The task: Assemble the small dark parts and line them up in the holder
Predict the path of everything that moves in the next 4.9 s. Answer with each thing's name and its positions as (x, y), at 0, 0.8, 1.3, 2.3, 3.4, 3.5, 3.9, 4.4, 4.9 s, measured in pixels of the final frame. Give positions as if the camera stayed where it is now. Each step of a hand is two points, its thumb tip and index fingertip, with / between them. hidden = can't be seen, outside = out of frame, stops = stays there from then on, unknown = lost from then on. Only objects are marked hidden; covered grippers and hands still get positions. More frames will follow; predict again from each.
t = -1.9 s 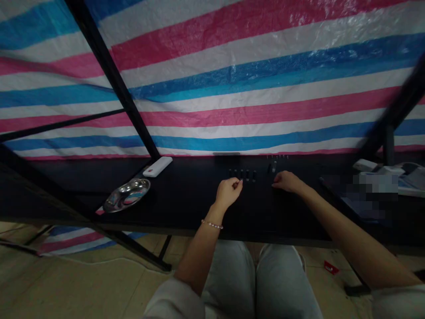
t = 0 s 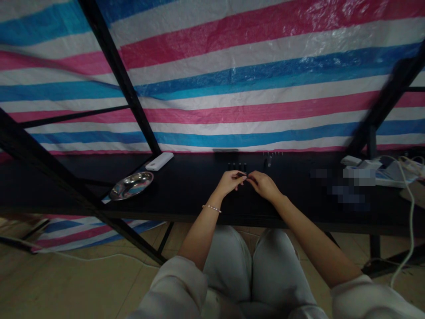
small black bolt: (246, 176) (245, 178) (247, 174) (244, 181) (268, 170) (270, 168) (266, 163) stops
left hand: (247, 178)/(247, 175) (246, 176)/(243, 179) (245, 177)/(242, 176) (247, 185)/(247, 183) (244, 183)/(244, 185) stops
right hand: (248, 180)/(247, 181) (248, 182)/(246, 182) (251, 178)/(249, 176) (246, 183)/(245, 182) (268, 170)/(269, 175) (270, 169)/(272, 173) (267, 165)/(268, 168) (269, 169)/(269, 169) (269, 169)/(270, 169)

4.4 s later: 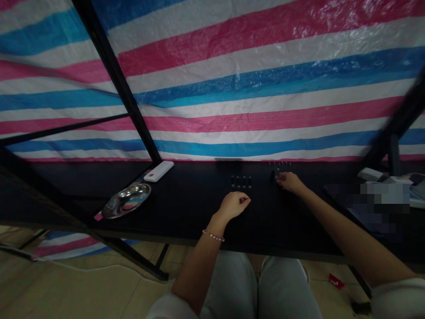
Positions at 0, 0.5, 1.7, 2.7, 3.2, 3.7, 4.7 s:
small black bolt: (250, 183) (250, 183) (251, 184) (248, 196) stops
small black bolt: (238, 182) (238, 182) (238, 182) (238, 180) (260, 164) stops
left hand: (249, 201)/(250, 203) (249, 201)/(250, 202) (244, 193)/(244, 196) (250, 196)/(250, 193) (249, 193)/(248, 195) (249, 190)/(243, 196) (246, 189)/(245, 189)
right hand: (277, 182)/(276, 182) (276, 181)/(278, 181) (249, 192)/(254, 186) (248, 200)/(247, 200) (248, 199)/(248, 199) (248, 198)/(249, 196) (253, 197)/(252, 195)

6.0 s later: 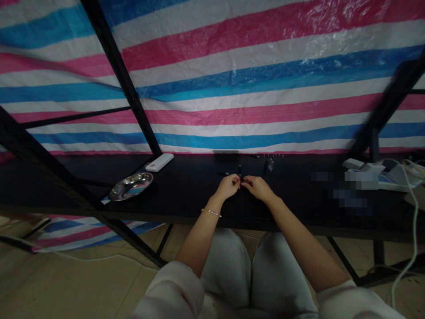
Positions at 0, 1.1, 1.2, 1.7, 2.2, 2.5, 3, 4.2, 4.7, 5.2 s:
small black bolt: (241, 183) (241, 181) (247, 177) (272, 159) (266, 167) (266, 168) (265, 167) (265, 167) hidden hidden
small black bolt: (224, 174) (224, 174) (224, 174) (224, 174) (224, 174) (224, 174) (224, 174) (223, 173) (243, 171) (251, 173)
small grey nut: hidden hidden hidden hidden hidden hidden hidden (226, 173) (237, 173) (252, 172)
left hand: (239, 182)/(241, 183) (238, 185)/(240, 187) (239, 185)/(241, 187) (239, 187)/(241, 189) (240, 187)/(242, 189) (240, 187)/(242, 189) (240, 187)/(242, 190) (220, 175)/(221, 174) (248, 173)/(247, 172) (250, 174)/(250, 175)
right hand: (243, 184)/(244, 186) (244, 185)/(243, 186) (247, 180)/(247, 182) (272, 157)/(274, 159) (265, 171)/(267, 175) (266, 173)/(267, 175) (271, 174)/(272, 176) (270, 180)/(274, 185) (253, 168)/(252, 170) (254, 172)/(253, 176)

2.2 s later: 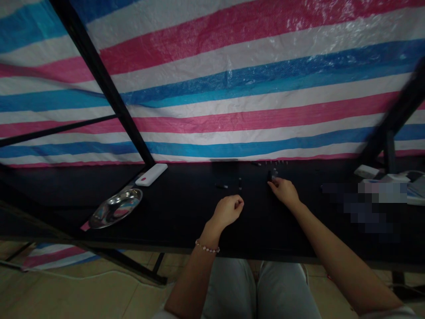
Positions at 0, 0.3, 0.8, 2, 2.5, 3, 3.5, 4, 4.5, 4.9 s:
small black bolt: (222, 187) (222, 187) (222, 187) (222, 186) (245, 187) (254, 190) (252, 191) (251, 192) (247, 188) (246, 194)
small grey nut: hidden hidden hidden (226, 186) (238, 188) (256, 190) (255, 191) (255, 192) (253, 190) (250, 196)
left hand: (242, 204)/(244, 206) (242, 204)/(244, 206) (242, 204)/(244, 207) (219, 188)/(220, 187) (251, 189)/(249, 187) (254, 193)/(253, 192) (251, 191)/(249, 191) (249, 189)/(245, 191) (244, 185)/(240, 186) (253, 197)/(251, 196)
right hand: (269, 183)/(271, 186) (270, 184)/(271, 186) (275, 186)/(277, 187) (275, 194)/(280, 199) (257, 185)/(256, 185) (259, 191)/(257, 194) (258, 192)/(256, 192) (258, 193)/(255, 191) (257, 194)/(253, 191) (252, 200)/(249, 201)

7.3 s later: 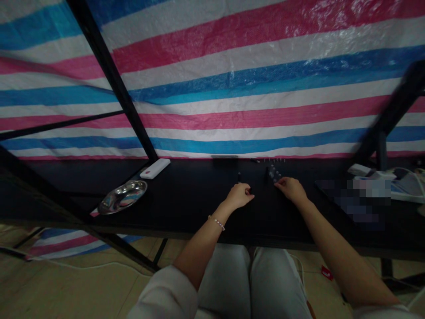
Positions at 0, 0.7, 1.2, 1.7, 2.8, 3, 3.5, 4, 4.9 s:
small black bolt: (239, 177) (239, 177) (239, 177) (239, 177) (238, 180) (241, 184) stops
small black bolt: (248, 191) (266, 178) stops
left hand: (253, 197)/(252, 196) (268, 185)/(265, 184) (270, 186)/(265, 184) (263, 194)/(256, 190) (243, 181)/(243, 181) (244, 183)/(244, 182) (246, 182)/(245, 183) (243, 181)/(242, 183) (242, 182)/(241, 182)
right hand: (276, 184)/(278, 186) (275, 184)/(277, 185) (275, 186)/(277, 185) (278, 187)/(280, 190) (247, 189)/(249, 183) (245, 190)/(243, 182) (245, 191)/(242, 188) (247, 188)/(245, 189) (248, 190)/(247, 190)

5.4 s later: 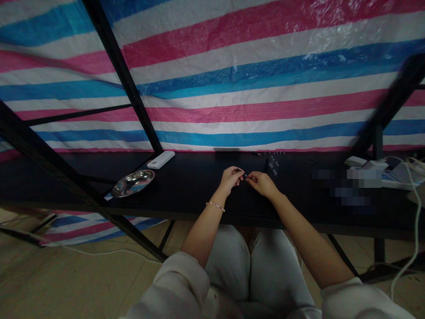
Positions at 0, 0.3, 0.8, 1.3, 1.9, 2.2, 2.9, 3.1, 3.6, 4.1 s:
small black bolt: (242, 175) (235, 174) (237, 176) (260, 175) (266, 174) stops
small grey nut: (246, 176) (249, 178) (264, 165) (277, 174) (275, 178) stops
left hand: (244, 172)/(243, 172) (238, 177)/(237, 176) (238, 180)/(238, 179) (261, 180)/(262, 177) (269, 180)/(264, 178) (264, 182)/(258, 177) (258, 180)/(258, 183) stops
right hand: (248, 180)/(247, 180) (248, 179)/(247, 178) (264, 167)/(263, 166) (278, 174)/(278, 175) (274, 178)/(277, 179) (281, 186)/(286, 182) (373, 202)/(359, 190) (371, 202)/(357, 192) (374, 200)/(360, 190) (371, 196)/(356, 186)

